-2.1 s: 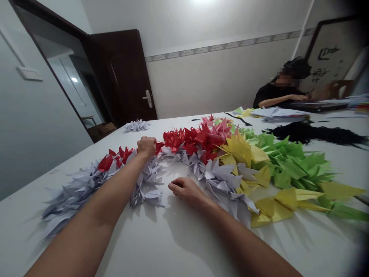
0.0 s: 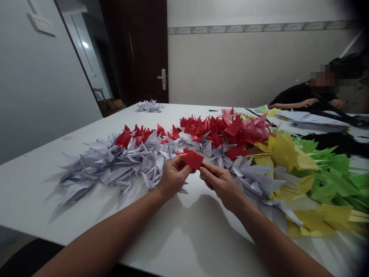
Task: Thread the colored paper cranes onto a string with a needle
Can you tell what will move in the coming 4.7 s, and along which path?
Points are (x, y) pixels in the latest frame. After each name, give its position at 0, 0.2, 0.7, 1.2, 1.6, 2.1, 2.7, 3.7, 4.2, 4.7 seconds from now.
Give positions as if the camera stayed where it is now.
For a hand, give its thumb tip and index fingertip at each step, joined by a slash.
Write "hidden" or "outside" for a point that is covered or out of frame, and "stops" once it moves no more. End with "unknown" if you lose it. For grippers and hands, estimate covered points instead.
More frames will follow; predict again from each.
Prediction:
black-handled needle tool: (204, 166) (202, 166) (209, 166) (206, 179) (207, 175) (203, 171) (206, 170) (214, 186) (210, 188) (210, 191)
red paper crane: (192, 159) (189, 157) (193, 164) (196, 176) (194, 172) (167, 125) hidden hidden hidden hidden
red paper crane: hidden hidden hidden hidden hidden hidden (195, 126) (196, 166) (188, 156) (198, 158)
left hand: (197, 163)/(195, 160) (191, 162)/(190, 156) (186, 164)/(194, 154) (191, 169)/(200, 156) (190, 165)/(196, 162) (170, 121)/(173, 112) (195, 125)/(196, 126) (201, 170)/(194, 145) (190, 159)/(178, 138) (193, 166)/(189, 145)
right hand: (200, 168)/(192, 164) (199, 168)/(193, 163) (204, 169)/(200, 162) (197, 177)/(191, 175) (196, 173)/(191, 171) (197, 170)/(195, 174) (198, 170)/(198, 173) (202, 167)/(201, 167) (202, 170)/(194, 174) (200, 168)/(199, 173)

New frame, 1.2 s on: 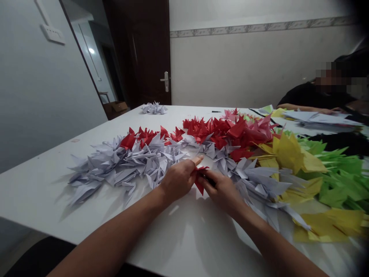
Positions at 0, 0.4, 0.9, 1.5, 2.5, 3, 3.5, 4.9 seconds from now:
black-handled needle tool: (210, 180) (211, 176) (206, 172) (209, 171) (217, 187) (213, 189) (213, 192) (204, 168)
red paper crane: (199, 177) (197, 173) (170, 127) hidden hidden hidden hidden hidden
red paper crane: hidden hidden hidden (198, 127) (199, 167) (191, 157) (201, 159) (193, 156)
left hand: (194, 170)/(203, 157) (193, 166)/(199, 163) (173, 123)/(176, 114) (198, 126)/(199, 128) (204, 171)/(197, 146) (193, 160)/(181, 139) (197, 167)/(192, 146) (192, 158)/(190, 154)
right hand: (200, 178)/(194, 176) (200, 174)/(195, 172) (201, 171)/(199, 175) (201, 171)/(201, 174) (205, 168)/(205, 169) (205, 171)/(197, 176) (203, 170)/(203, 174) (202, 171)/(198, 168)

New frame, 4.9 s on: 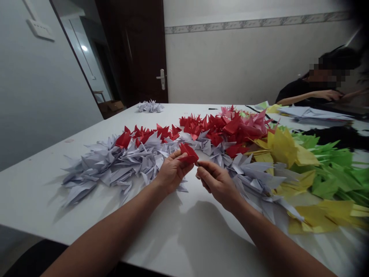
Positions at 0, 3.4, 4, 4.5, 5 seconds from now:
black-handled needle tool: (199, 165) (238, 113) (222, 132) (204, 153) (197, 166)
red paper crane: hidden hidden (227, 120) (188, 136) (182, 158)
right hand: (197, 168)/(193, 166) (230, 116)/(231, 119) (227, 121)/(230, 124) (196, 144)/(191, 142) (193, 168)/(190, 170)

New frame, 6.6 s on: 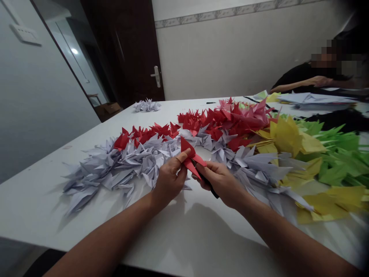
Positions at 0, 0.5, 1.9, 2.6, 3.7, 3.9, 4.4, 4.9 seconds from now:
black-handled needle tool: (209, 185) (210, 187) (197, 164) (196, 165) (196, 165) (196, 164) (196, 164) (193, 169)
red paper crane: (190, 156) (192, 159) (187, 155) (186, 156) (186, 156) (186, 156) (185, 155) (146, 116)
left hand: (185, 166)/(190, 149) (187, 167)/(196, 152) (185, 155)/(190, 155) (185, 155)/(190, 155) (185, 156)/(190, 156) (185, 156)/(190, 156) (184, 157)/(188, 156) (146, 117)/(144, 114)
right hand: (195, 162)/(200, 178) (195, 163)/(201, 178) (193, 166)/(195, 178) (194, 166)/(196, 179) (194, 168)/(197, 180) (193, 168)/(197, 180) (193, 168)/(192, 178) (192, 171)/(193, 180)

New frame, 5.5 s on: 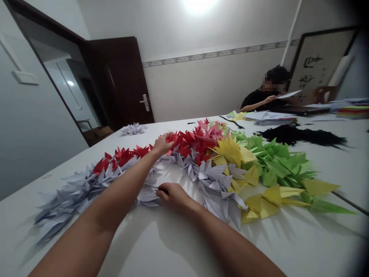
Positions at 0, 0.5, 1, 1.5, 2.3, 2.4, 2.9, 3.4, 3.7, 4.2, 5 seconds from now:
black-handled needle tool: (163, 191) (165, 189) (165, 175) (172, 197) (172, 197) (173, 198) (175, 198) (176, 197) (176, 197) (173, 196) (165, 178)
red paper crane: (171, 140) (162, 149) (160, 169) (162, 172) (161, 173) (162, 173) (163, 175) (166, 176) (166, 176) (154, 163) (160, 167)
left hand: (172, 143)/(172, 135) (164, 152)/(165, 150) (156, 177)/(153, 161) (156, 178)/(157, 167) (156, 178)/(156, 169) (156, 179)/(157, 170) (157, 179)/(159, 171) (158, 179)/(160, 173) (157, 178)/(160, 173) (153, 168)/(145, 160) (160, 174)/(156, 166)
right hand: (158, 193)/(157, 198) (158, 191)/(158, 196) (162, 178)/(164, 175) (159, 180)/(164, 182) (158, 178)/(165, 182) (158, 178)/(165, 182) (161, 177)/(166, 180) (162, 175)/(167, 183) (162, 176)/(167, 184) (160, 178)/(165, 180) (161, 181)/(163, 188)

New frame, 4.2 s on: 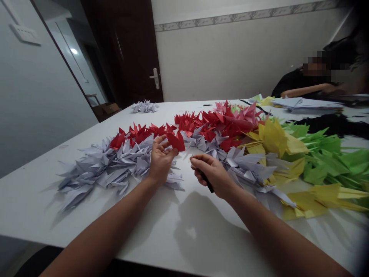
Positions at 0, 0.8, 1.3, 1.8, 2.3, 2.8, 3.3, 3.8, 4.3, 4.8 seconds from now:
black-handled needle tool: (206, 180) (193, 160) (192, 161) (189, 169) (193, 170) (212, 176) (209, 178) (204, 160) (198, 161) (199, 164)
red paper crane: (176, 142) (185, 148) (179, 142) (154, 138) (150, 146) stops
red paper crane: hidden hidden hidden hidden (212, 128) (189, 148) (192, 153) (190, 161) (183, 154) (187, 161)
left hand: (179, 148)/(168, 137) (190, 155)/(181, 145) (179, 147)/(170, 138) (159, 139)/(162, 132) (212, 132)/(213, 131) (190, 157)/(194, 158) (191, 164)/(197, 168) (189, 160)/(192, 150) (184, 155)/(178, 142) (189, 160)/(184, 145)
right hand: (190, 159)/(193, 162) (188, 163)/(189, 170) (188, 164)/(190, 172) (185, 171)/(191, 178) (186, 173)/(187, 178) (201, 152)/(200, 153) (195, 159)/(196, 156) (194, 158)/(196, 161) (192, 161)/(192, 156) (192, 163)/(190, 161)

